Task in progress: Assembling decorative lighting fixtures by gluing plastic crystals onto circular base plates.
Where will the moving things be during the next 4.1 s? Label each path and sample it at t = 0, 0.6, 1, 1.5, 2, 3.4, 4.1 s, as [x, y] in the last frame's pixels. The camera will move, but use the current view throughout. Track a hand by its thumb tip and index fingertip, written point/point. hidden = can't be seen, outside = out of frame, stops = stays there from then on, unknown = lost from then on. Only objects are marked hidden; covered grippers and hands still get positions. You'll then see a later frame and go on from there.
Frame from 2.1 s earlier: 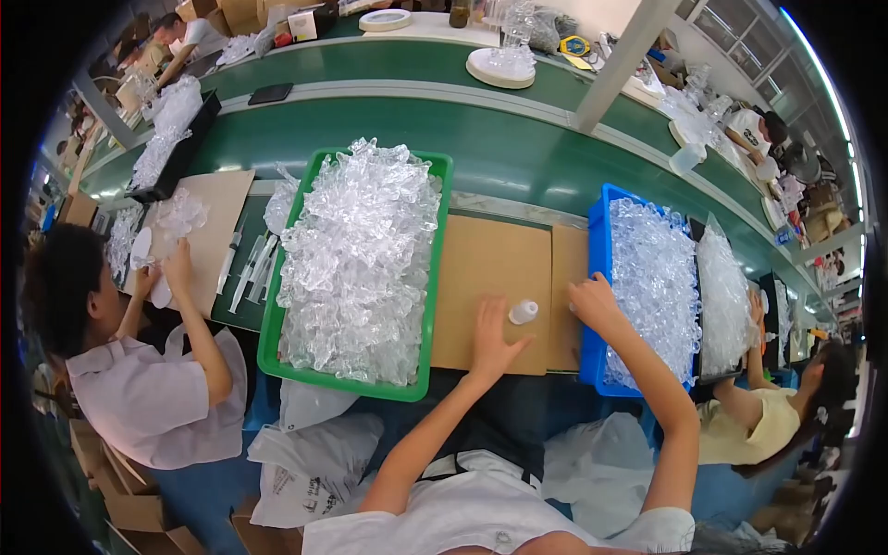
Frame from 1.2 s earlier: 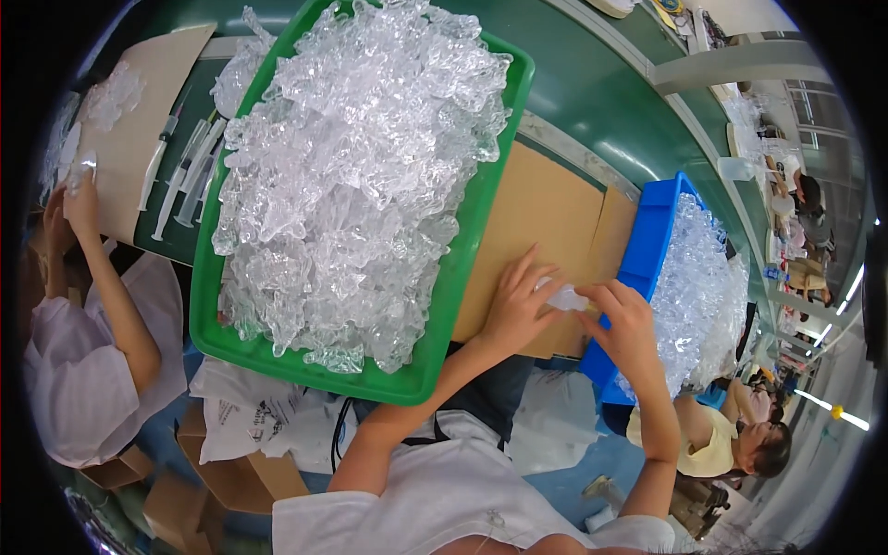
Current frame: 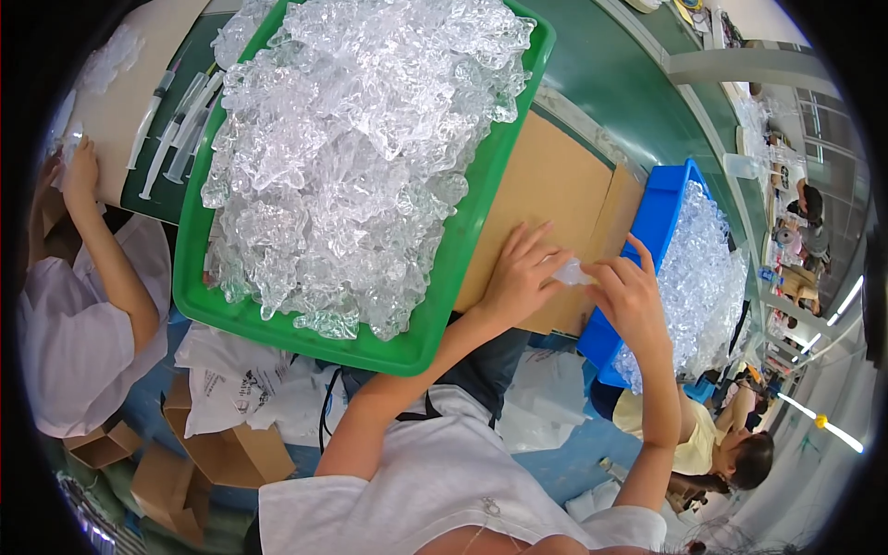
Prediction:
small glue bottle: [572, 273] [569, 273] [570, 272] [567, 269] [569, 274] [522, 239] [532, 236]
left hand: [556, 282]/[570, 254] [555, 281]/[570, 253] [554, 282]/[568, 253] [552, 282]/[563, 254] [553, 284]/[565, 256] [520, 249]/[520, 225] [523, 245]/[527, 224]
right hand: [591, 289]/[588, 272] [590, 291]/[590, 270] [581, 286]/[594, 277] [578, 283]/[588, 272] [583, 295]/[590, 267] [553, 264]/[558, 260] [552, 252]/[560, 254]

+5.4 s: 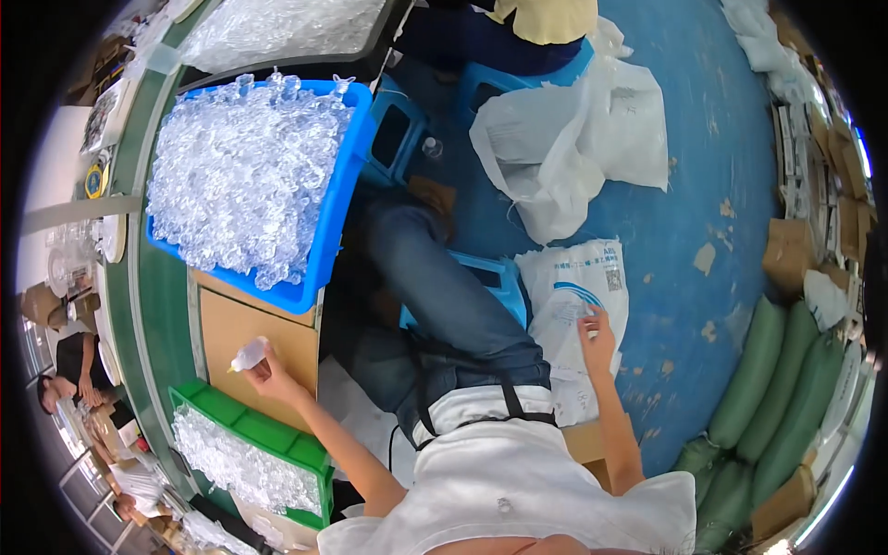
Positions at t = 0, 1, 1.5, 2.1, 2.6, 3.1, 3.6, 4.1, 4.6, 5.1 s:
clear plastic crystal: hidden hidden hidden hidden hidden [608, 250] [489, 291] [333, 386] [229, 317] [224, 309]
clear plastic crystal: hidden hidden [361, 244] hidden hidden [423, 206] [429, 346] [362, 424] [285, 374] [281, 352]
left hand: [265, 347]/[247, 347] [386, 250]/[377, 245] [371, 248]/[358, 247] [362, 255]/[351, 249] [383, 226]/[375, 225] [418, 202]/[418, 199] [434, 305]/[431, 264] [350, 389]/[319, 346] [224, 325]/[261, 300] [220, 298]/[246, 282]
right hand: [577, 317]/[587, 303] [511, 240]/[509, 229] [481, 239]/[482, 232] [495, 260]/[500, 257] [529, 277]/[534, 277] [613, 251]/[612, 248] [512, 311]/[524, 269] [349, 413]/[327, 380] [229, 341]/[202, 298] [198, 317]/[190, 296]

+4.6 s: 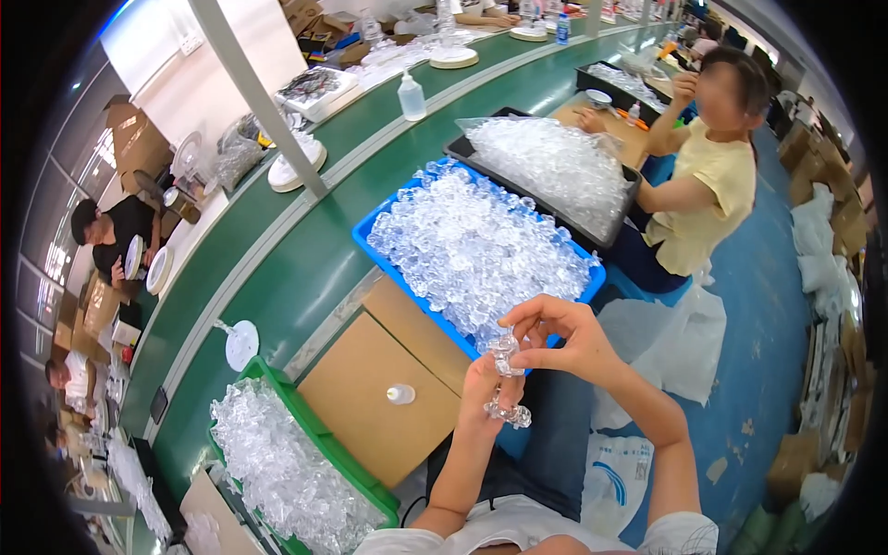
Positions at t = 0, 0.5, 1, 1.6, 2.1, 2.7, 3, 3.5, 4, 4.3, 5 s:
white round base plate with clear stem: [241, 344] [241, 344] [241, 344] [241, 344] [241, 344] [241, 344] [241, 344] [345, 237] [289, 286] [285, 352] [320, 377]
clear plastic crystal: [505, 352] [495, 345] [499, 344] [440, 277] hidden hidden hidden hidden hidden hidden hidden
clear plastic crystal: [509, 413] [502, 399] [501, 397] [636, 350] [621, 367] [614, 369] [624, 382] [618, 386] [599, 282] [555, 264] hidden
left hand: [483, 355]/[518, 356] [470, 335]/[503, 339] [475, 334]/[503, 340] [443, 279]/[430, 256] [497, 240]/[497, 206] [487, 231]/[475, 193] [325, 223]/[306, 218] [337, 226]/[325, 223] [276, 261]/[274, 266] [268, 323]/[265, 327] [303, 353]/[300, 358]
right hand: [514, 367]/[506, 327] [505, 337]/[494, 319] [509, 339]/[501, 323] [650, 336]/[642, 332] [633, 353]/[624, 351] [625, 355]/[616, 352] [633, 365]/[624, 365] [625, 373]/[620, 371] [599, 288]/[593, 286] [554, 271]/[554, 268] [569, 273]/[563, 258]

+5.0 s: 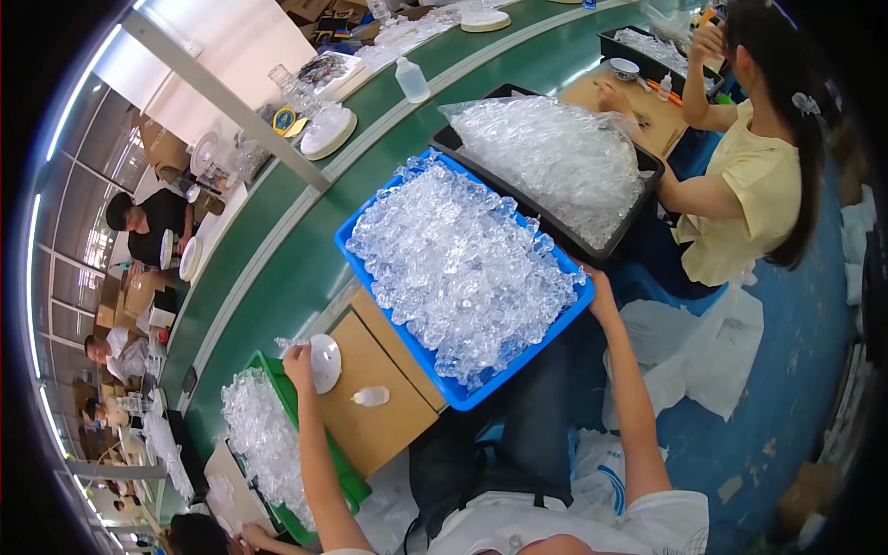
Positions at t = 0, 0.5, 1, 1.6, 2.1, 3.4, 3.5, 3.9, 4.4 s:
white sack with blue print: [604, 469] [604, 469] [604, 469] [604, 469] [631, 504] [604, 492] [597, 487] [591, 486] [567, 470]
left hand: [307, 340]/[306, 344] [314, 345]/[307, 343] [276, 385]/[269, 370] [267, 385]/[261, 368] [270, 371]/[268, 355] [288, 409]/[282, 385] [296, 407]/[291, 380] [317, 434]/[310, 406] [304, 455]/[295, 431]
right hand: [573, 276]/[570, 257] [584, 259]/[575, 254] [573, 272]/[577, 259] [554, 279]/[561, 255] [605, 466]/[606, 468] [614, 508]/[613, 511] [591, 532]/[590, 536] [590, 510]/[595, 516] [580, 493]/[579, 501]

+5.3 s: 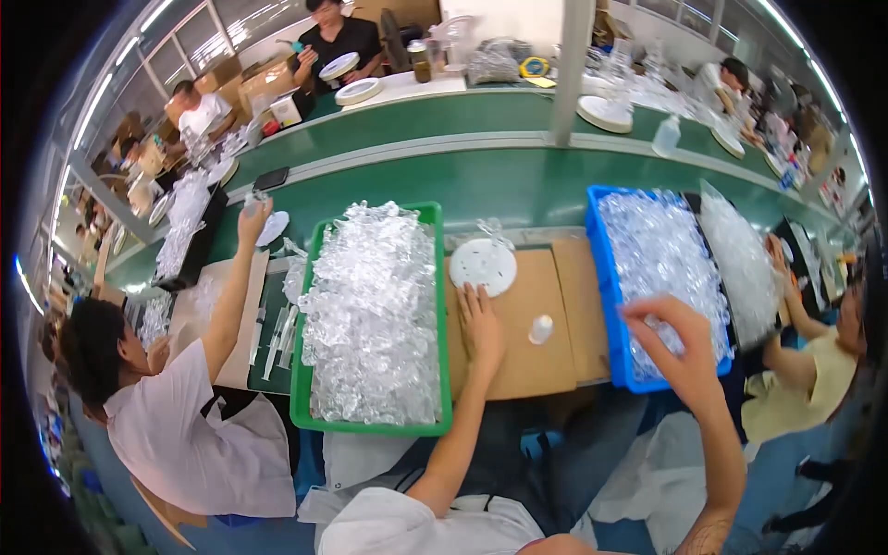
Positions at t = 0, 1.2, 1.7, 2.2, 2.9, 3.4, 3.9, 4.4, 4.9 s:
clear plastic crystal: hidden [516, 255] [530, 266] [526, 268] [524, 271] [526, 272] [529, 272] [539, 274] [552, 269]
left hand: [496, 311]/[484, 285] [526, 326]/[523, 298] [535, 324]/[541, 297] [543, 324]/[546, 294] [543, 327]/[547, 295] [545, 327]/[549, 294] [541, 324]/[549, 297] [547, 325]/[554, 301] [552, 326]/[553, 305]
right hand: [638, 333]/[634, 314] [520, 259]/[531, 248] [534, 262]/[543, 257] [527, 268]/[539, 264] [524, 271]/[535, 267] [528, 271]/[539, 268] [531, 273]/[544, 267] [536, 275]/[548, 273] [551, 267]/[564, 267]

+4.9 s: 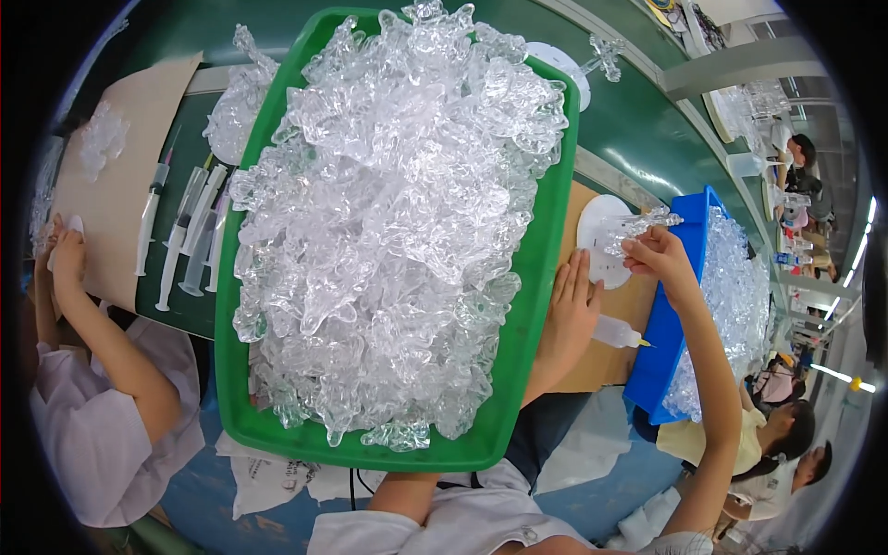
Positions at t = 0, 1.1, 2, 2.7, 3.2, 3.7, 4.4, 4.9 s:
small glue bottle: [616, 332] [616, 332] [616, 332] [616, 332] [616, 332] [616, 332] [643, 291] [650, 288]
white round base plate with clear stem: [606, 241] [606, 241] [606, 241] [606, 241] [599, 259] [581, 258] [569, 272] [569, 272]
white round base plate with crystal ornament: [559, 72] [559, 72] [656, 142] [699, 124] [656, 213] [638, 230] stops
left hand: [588, 304]/[598, 278] [590, 303]/[595, 275] [573, 290]/[579, 258] [573, 297]/[591, 266] [556, 304]/[562, 269] [546, 312]/[552, 274] [541, 320]/[549, 285] [545, 333]/[552, 296]
right hand: [626, 241]/[630, 242] [598, 240]/[619, 239] [667, 120]/[679, 121] [730, 107]/[731, 99] [675, 190]/[678, 178] [689, 244]/[699, 198] [627, 289]/[644, 285] [627, 311]/[656, 305]

